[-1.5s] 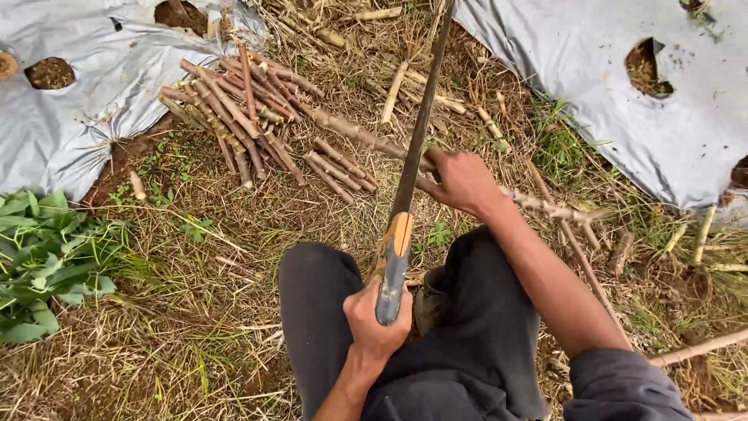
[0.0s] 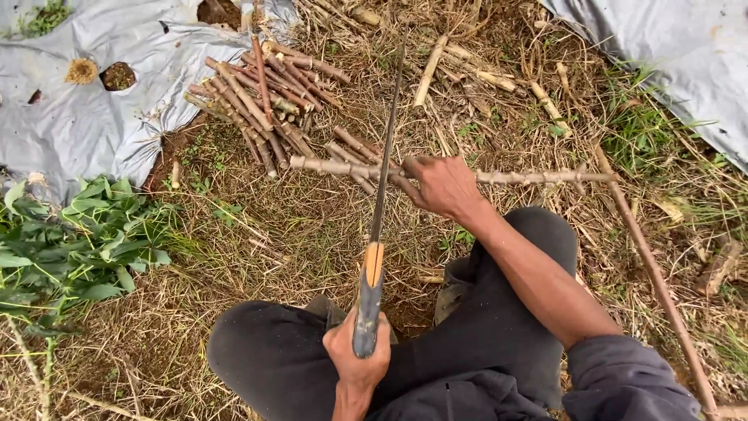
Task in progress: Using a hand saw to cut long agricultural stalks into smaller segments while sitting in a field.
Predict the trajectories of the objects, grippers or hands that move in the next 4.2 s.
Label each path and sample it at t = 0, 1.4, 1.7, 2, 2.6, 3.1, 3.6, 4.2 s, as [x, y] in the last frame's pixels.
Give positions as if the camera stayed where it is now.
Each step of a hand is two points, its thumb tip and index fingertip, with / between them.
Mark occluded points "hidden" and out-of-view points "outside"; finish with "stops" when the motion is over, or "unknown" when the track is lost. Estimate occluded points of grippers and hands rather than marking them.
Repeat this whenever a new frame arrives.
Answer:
hand saw with orange and grey handle: [380, 205] [324, 165] [327, 160] [329, 168] [309, 163] [313, 169] [326, 180] [351, 194]
knobbly grey-brown stalk: [467, 177] [425, 135] [415, 151] [436, 134] [452, 127] [465, 169] [476, 213] [452, 149]
left hand: [382, 318]/[381, 317] [327, 263]/[326, 286] [327, 256]/[328, 279] [331, 260]/[331, 284] [325, 254]/[326, 275] [329, 243]/[328, 262] [339, 249]/[336, 265] [363, 285]/[359, 289]
right hand: [394, 175]/[414, 173] [423, 142]/[416, 131] [395, 158]/[405, 151] [423, 145]/[426, 138] [467, 117]/[462, 114] [465, 164]/[469, 166] [436, 212]/[434, 206] [411, 131]/[419, 130]

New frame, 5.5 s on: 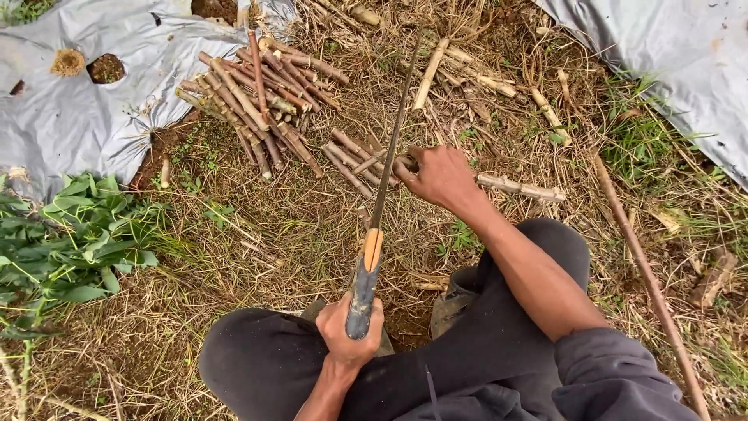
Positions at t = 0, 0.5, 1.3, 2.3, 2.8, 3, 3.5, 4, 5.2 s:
hand saw with orange and grey handle: [381, 199] [386, 215] [358, 227] [354, 201] [350, 211] [354, 201] [313, 192] [275, 196] hidden
knobbly grey-brown stalk: [473, 178] [477, 171] [458, 186] [446, 177] [444, 180] [445, 178] [412, 186] [419, 179] [400, 187]
left hand: [376, 302]/[372, 307] [384, 329]/[380, 325] [366, 298]/[367, 308] [349, 313]/[349, 307] [347, 321]/[345, 305] [349, 306]/[347, 313] [325, 303]/[326, 301] [257, 262]/[273, 259] unknown
right hand: [396, 159]/[420, 176] [417, 151]/[431, 169] [379, 177]/[389, 171] [375, 149]/[388, 156] [373, 155]/[387, 160] [378, 146]/[392, 148] [336, 191]/[344, 185] [358, 144]/[351, 136] [341, 162]/[346, 162]

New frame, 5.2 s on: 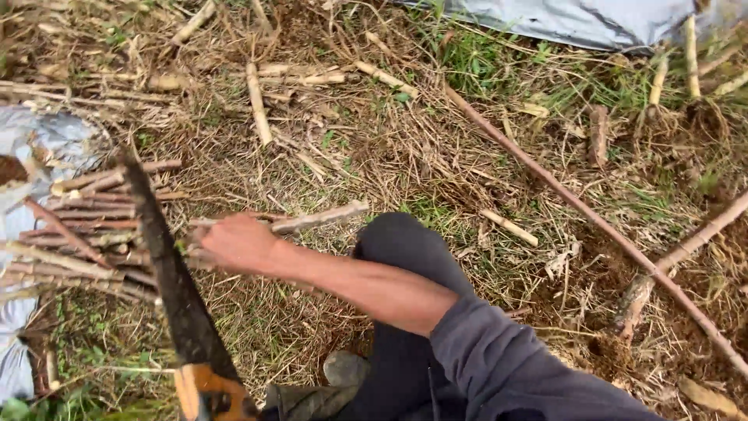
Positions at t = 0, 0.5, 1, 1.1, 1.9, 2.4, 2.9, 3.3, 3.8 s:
hand saw with orange and grey handle: hidden [262, 307] [252, 322] [249, 318] [231, 332] [236, 310] [231, 321] [232, 321] [226, 308]
knobbly grey-brown stalk: [280, 226] [325, 197] [329, 223] [326, 207] [312, 233] [308, 225] [313, 226] [313, 221] [292, 208]
right hand: [200, 245]/[210, 239] [254, 236]/[269, 220] [259, 264]/[260, 242] [254, 240]/[270, 226] [245, 276]/[258, 257] [250, 273]/[248, 252] [244, 270]/[237, 243] [235, 249]/[273, 237] [238, 236]/[243, 220]

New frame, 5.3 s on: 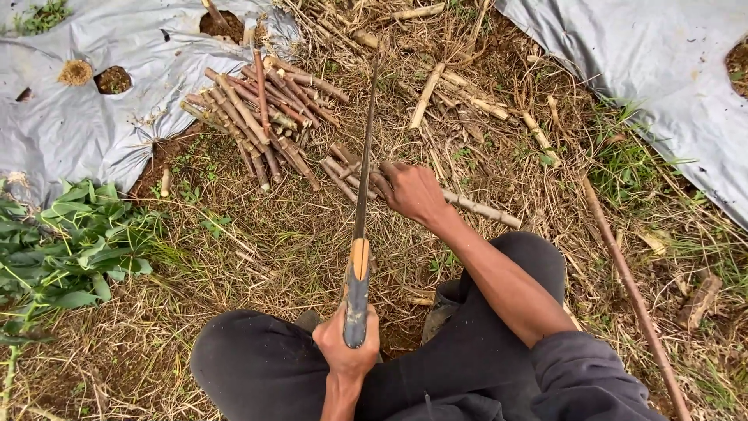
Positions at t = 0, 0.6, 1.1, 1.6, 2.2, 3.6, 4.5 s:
hand saw with orange and grey handle: [362, 205] [342, 242] [352, 255] [339, 238] [347, 256] [355, 247] [352, 249]
knobbly grey-brown stalk: [444, 194] [434, 198] [436, 196] [423, 200] [444, 189] [450, 191] [451, 192]
left hand: [370, 309]/[368, 302] [352, 305]/[354, 312] [363, 340]/[361, 336] [355, 321]/[353, 323] [355, 333]/[353, 332] [361, 327]/[359, 329] [357, 317]/[353, 333]
right hand: [375, 174]/[391, 180] [360, 193]/[368, 183] [365, 184]/[378, 185] [352, 204]/[367, 198] [378, 176]/[388, 171] [379, 176]/[397, 180] [382, 169]/[400, 175]

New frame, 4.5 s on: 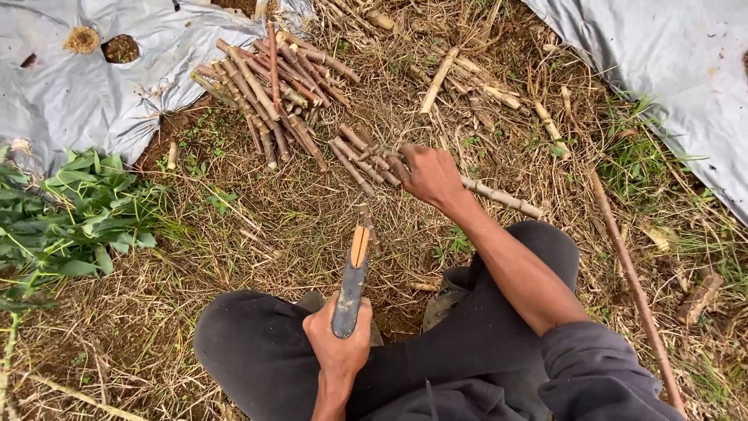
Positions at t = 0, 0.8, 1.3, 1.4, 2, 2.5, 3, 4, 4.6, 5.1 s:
hand saw with orange and grey handle: [361, 234] [358, 229] [361, 225] [359, 230] [353, 228] [360, 222] [360, 227] [352, 211] [359, 195] [359, 233]
knobbly grey-brown stalk: [462, 181] [452, 183] [456, 186] [451, 190] [447, 190] [454, 188] [461, 183] [442, 189] [451, 182] [464, 175]
left hand: [364, 303]/[359, 318] [369, 292]/[365, 305] [366, 298]/[366, 305] [369, 295]/[368, 296] [362, 287]/[360, 291] [362, 300]/[362, 304] [362, 306]/[359, 318] [361, 271]/[360, 288] [365, 259]/[365, 269] [359, 314]/[356, 314]
right hand: [392, 156]/[410, 162] [382, 166]/[394, 164] [381, 178]/[402, 182] [378, 177]/[393, 174] [368, 188]/[382, 187] [382, 168]/[398, 168] [390, 157]/[406, 162] [376, 179]/[382, 174] [380, 172]/[389, 170] [393, 151]/[407, 154]

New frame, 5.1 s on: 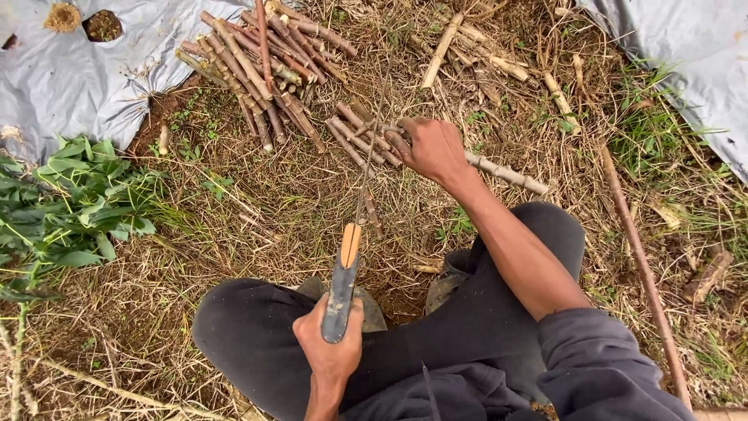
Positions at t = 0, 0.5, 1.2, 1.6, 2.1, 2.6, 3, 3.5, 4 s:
hand saw with orange and grey handle: [356, 220] [358, 231] [347, 164] [349, 155] [361, 224] [358, 222] [367, 196] [348, 149] [362, 155]
knobbly grey-brown stalk: [466, 156] [461, 158] [436, 171] [443, 168] [472, 152] [460, 163] [473, 146] [437, 156] [435, 170]
small forked stalk tip: hidden hidden hidden hidden hidden hidden hidden [380, 104] [340, 152]
left hand: [358, 302]/[355, 302] [363, 304]/[361, 306] [351, 254]/[349, 271] [355, 243]/[355, 256] [360, 307]/[356, 311] [366, 290]/[361, 318] [364, 277]/[359, 301] [379, 211]/[372, 219] [324, 163]/[321, 156]
right hand: [392, 130]/[407, 134] [399, 127]/[422, 145] [363, 164]/[369, 158] [369, 160]/[378, 157] [406, 117]/[423, 131] [385, 143]/[400, 143] [415, 107]/[422, 116] [412, 120]/[402, 139] [366, 156]/[373, 151]

